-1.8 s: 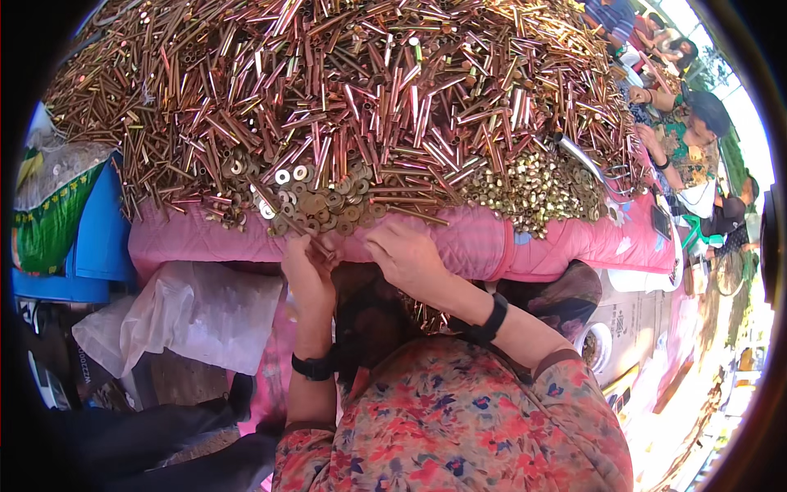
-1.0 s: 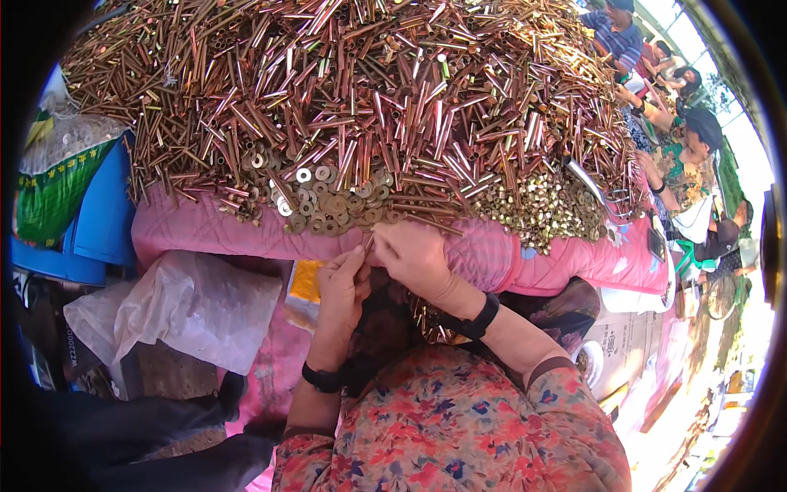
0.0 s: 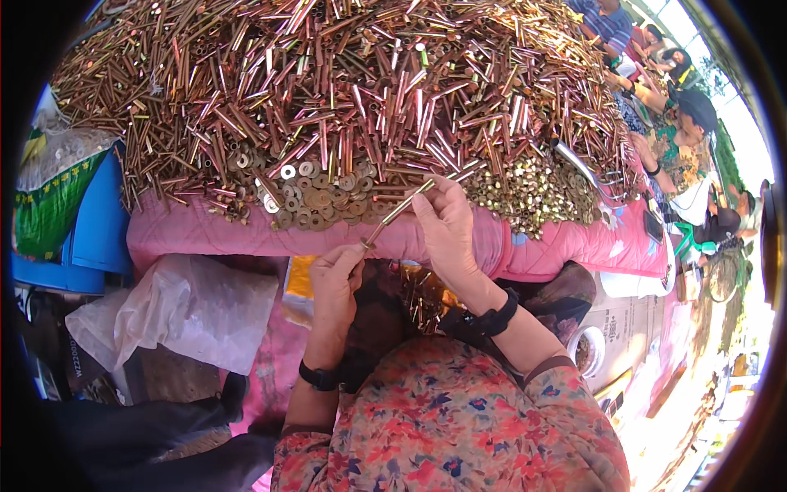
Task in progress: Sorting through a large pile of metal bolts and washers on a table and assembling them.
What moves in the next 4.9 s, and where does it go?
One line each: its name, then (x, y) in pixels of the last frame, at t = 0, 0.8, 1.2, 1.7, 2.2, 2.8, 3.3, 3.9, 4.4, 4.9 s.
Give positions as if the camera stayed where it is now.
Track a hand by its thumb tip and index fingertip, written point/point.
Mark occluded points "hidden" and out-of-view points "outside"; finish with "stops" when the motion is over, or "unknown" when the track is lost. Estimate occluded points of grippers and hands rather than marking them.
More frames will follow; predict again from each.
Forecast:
brass-colored bolt: (374, 236) (408, 260) (413, 247) (404, 250) (409, 265) (412, 273) (409, 276) (405, 277) (401, 275) hidden
flat metal washer: (368, 246) (410, 258) hidden hidden hidden hidden hidden hidden hidden hidden
copper-colored metal sleeve: (411, 199) (444, 236) (419, 242) (408, 247) (415, 261) (418, 271) (414, 274) (410, 274) (406, 272) hidden
small brass cone nut: hidden hidden hidden hidden (439, 251) (436, 265) (431, 268) (423, 271) (420, 268) hidden
left hand: (359, 246)/(367, 248) (396, 238)/(406, 238) (409, 247)/(409, 246) (394, 252)/(392, 254) (403, 261)/(402, 263) (403, 272)/(402, 272) (398, 274)/(398, 273) (396, 271)/(396, 272) (393, 269)/(392, 271) (432, 288)/(429, 289)
right hand: (416, 196)/(426, 178) (458, 227)/(461, 213) (469, 209)/(473, 203) (473, 214)/(476, 208) (448, 254)/(443, 243) (438, 259)/(439, 256) (432, 262)/(437, 261) (429, 270)/(437, 263) (423, 268)/(423, 280) (447, 262)/(452, 288)

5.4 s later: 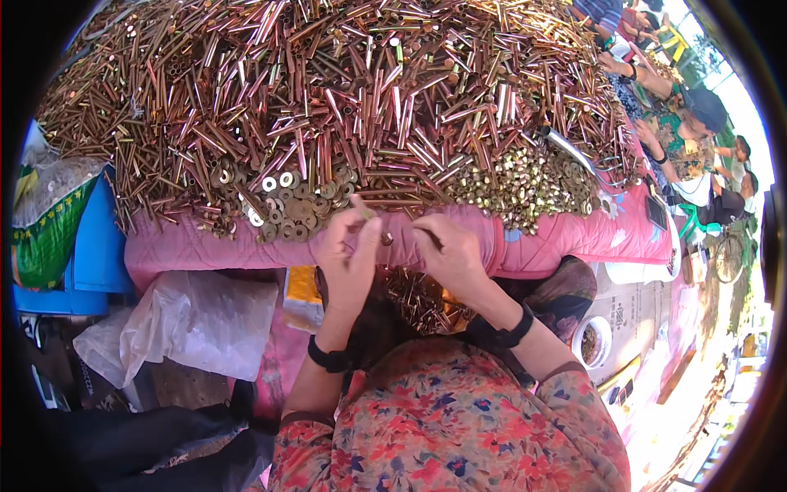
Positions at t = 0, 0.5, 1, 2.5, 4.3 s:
brass-colored bolt: (368, 218) (349, 242) (362, 238) (391, 254) (390, 267)
flat metal washer: hidden (369, 217) (359, 246) hidden hidden
copper-colored metal sleeve: hidden hidden hidden (394, 247) (395, 264)
left hand: (381, 225)/(373, 218) (341, 250)/(346, 253) (354, 246)/(355, 249) (388, 247)/(395, 243) (380, 265)/(382, 266)
right hand: (416, 229)/(423, 229) (372, 216)/(378, 215) (368, 249)/(365, 243) (441, 227)/(445, 226) (423, 250)/(415, 236)

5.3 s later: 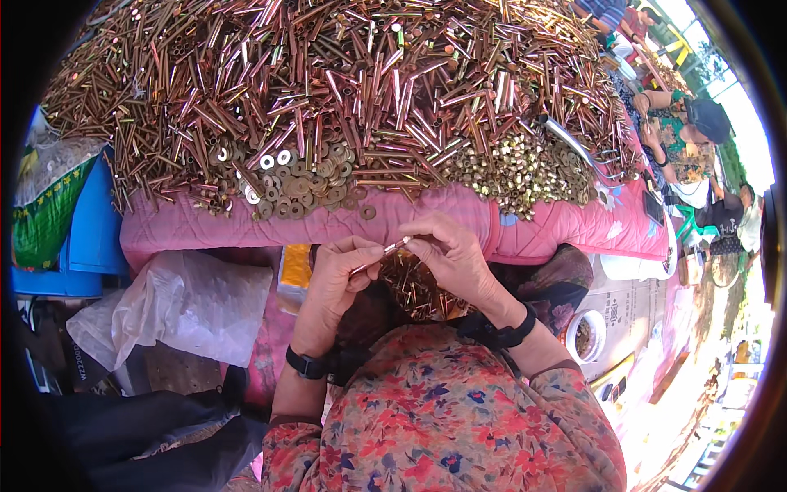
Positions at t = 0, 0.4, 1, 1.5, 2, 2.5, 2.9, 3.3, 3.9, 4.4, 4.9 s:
small brass cone nut: (407, 239) (403, 250) (408, 253) (411, 255) hidden hidden hidden hidden hidden hidden hidden
brass-colored bolt: hidden hidden hidden hidden hidden (314, 203) (359, 221) (343, 223) (302, 214) (357, 234) (396, 232)
flat metal washer: (369, 213) (369, 213) (369, 213) (369, 213) (368, 211) (368, 209) (368, 207) (345, 208) (300, 219) (355, 235) hidden
copper-colored metal sleeve: hidden hidden hidden hidden hidden hidden hidden hidden (330, 141) (393, 218) (401, 227)
left hand: (376, 248)/(376, 251) (382, 256)/(381, 256) (385, 257)/(383, 256) (385, 259)/(384, 258) (394, 198)/(394, 188) (314, 202)/(320, 199) (350, 228)/(351, 230) (332, 227)/(335, 231) (296, 219)/(298, 224) (347, 230)/(346, 228) (394, 233)/(397, 234)
right hand: (412, 244)/(407, 233) (408, 245)/(413, 247) (411, 249)/(418, 245) (405, 250)/(412, 253) (432, 218)/(444, 232) (370, 221)/(372, 213) (374, 215)/(372, 210) (355, 214)/(353, 201) (347, 162)/(352, 150) (424, 212)/(416, 202) (449, 192)/(454, 185)

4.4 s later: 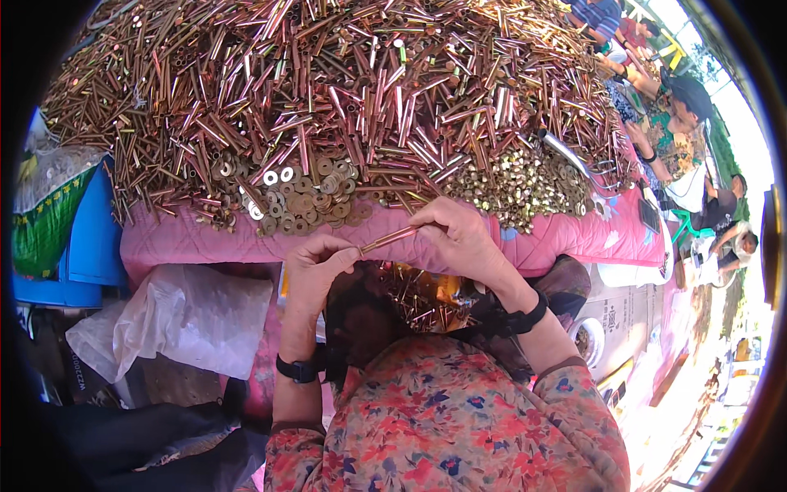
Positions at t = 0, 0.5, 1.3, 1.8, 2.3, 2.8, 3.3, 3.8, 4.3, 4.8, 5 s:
brass-colored bolt: (362, 251) (399, 249) (391, 246) (397, 256) (383, 265) (378, 270) (385, 270) (384, 271) (385, 271) hidden hidden
copper-colored metal sleeve: (396, 235) (404, 243) (397, 242) (403, 252) (389, 261) (384, 267) (390, 268) (390, 268) (391, 269) hidden hidden
small brass cone nut: hidden hidden (458, 206) (418, 241) (403, 255) (398, 261) (403, 264) (401, 264) (401, 265) hidden hidden
left hand: (352, 248)/(350, 245) (397, 250)/(400, 250) (388, 247)/(389, 248) (388, 255)/(389, 257) (374, 263)/(371, 265) (373, 270)/(369, 273) (379, 270)/(377, 270) (379, 268)/(376, 270) (378, 268)/(376, 270) (318, 169)/(307, 168) (335, 172)/(324, 168)
right hand: (426, 229)/(419, 220) (450, 208)/(454, 201) (455, 210)/(462, 207) (423, 246)/(417, 232) (406, 260)/(404, 251) (400, 265)/(404, 259) (403, 261)/(413, 263) (404, 256)/(412, 259) (404, 251)/(413, 263) (411, 236)/(422, 240) (406, 225)/(415, 226)

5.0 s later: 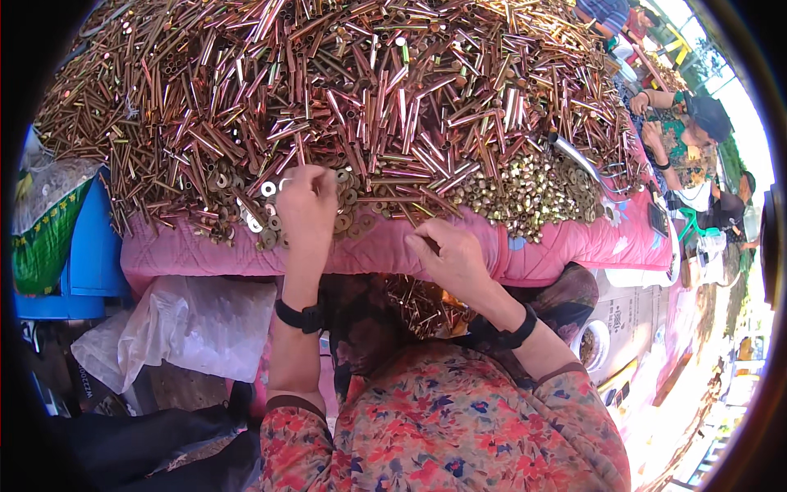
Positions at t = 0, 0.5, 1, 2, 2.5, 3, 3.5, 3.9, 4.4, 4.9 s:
brass-colored bolt: (301, 153) (338, 189) (341, 236) (303, 244) (369, 249) (385, 276) (400, 249) (400, 263) (378, 285) (383, 287)
flat metal washer: hidden hidden (372, 216) (302, 252) (363, 254) (380, 281) hidden hidden hidden hidden
copper-colored metal sleeve: hidden hidden hidden (315, 169) (405, 209) (404, 255) (406, 242) (407, 258) (388, 278) (390, 284)
small brass cone nut: hidden hidden hidden hidden hidden hidden hidden (454, 233) (409, 266) (406, 277)
left hand: (335, 180)/(323, 177) (349, 206)/(343, 198) (326, 249)/(326, 239) (296, 254)/(296, 247) (353, 258)/(351, 253) (393, 259)/(397, 248) (394, 253)/(397, 247) (391, 261)/(391, 264) (373, 276)/(374, 279) (374, 284)/(371, 284)
right hand: (411, 238)/(420, 238) (404, 229)/(408, 224) (372, 224)/(376, 219) (323, 181)/(335, 165) (401, 213)/(400, 214) (397, 260)/(396, 264) (486, 225)/(493, 219) (458, 240)/(460, 230) (414, 271)/(409, 260) (406, 275)/(412, 271)

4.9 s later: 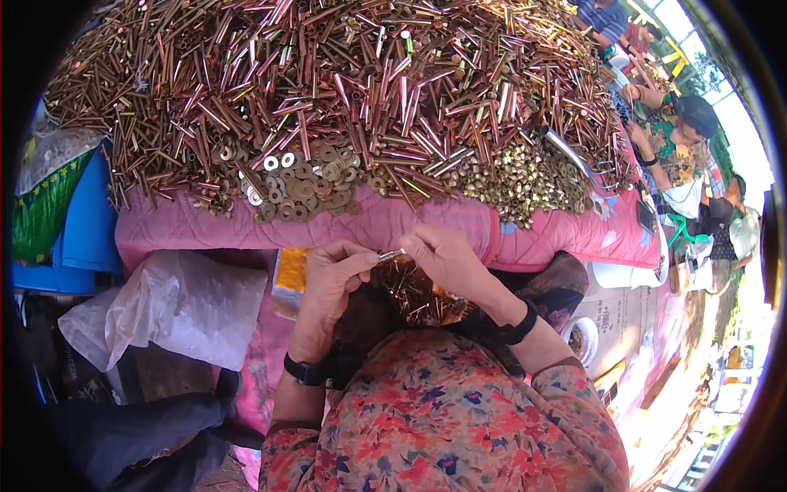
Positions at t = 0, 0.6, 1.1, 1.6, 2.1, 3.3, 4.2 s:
brass-colored bolt: hidden hidden hidden (402, 190) (344, 212) (362, 222) (379, 240)
flat metal washer: hidden hidden hidden hidden hidden (359, 231) (375, 241)
left hand: (372, 255)/(369, 255) (380, 254)/(376, 257) (387, 252)/(383, 256) (408, 198)/(394, 184) (356, 222)/(350, 210) (350, 234)/(355, 237) (375, 237)/(376, 230)
right hand: (403, 247)/(409, 245) (405, 254)/(414, 249) (413, 245)/(421, 246) (438, 210)/(451, 228) (412, 210)/(419, 202) (397, 227)/(393, 210) (412, 239)/(400, 226)

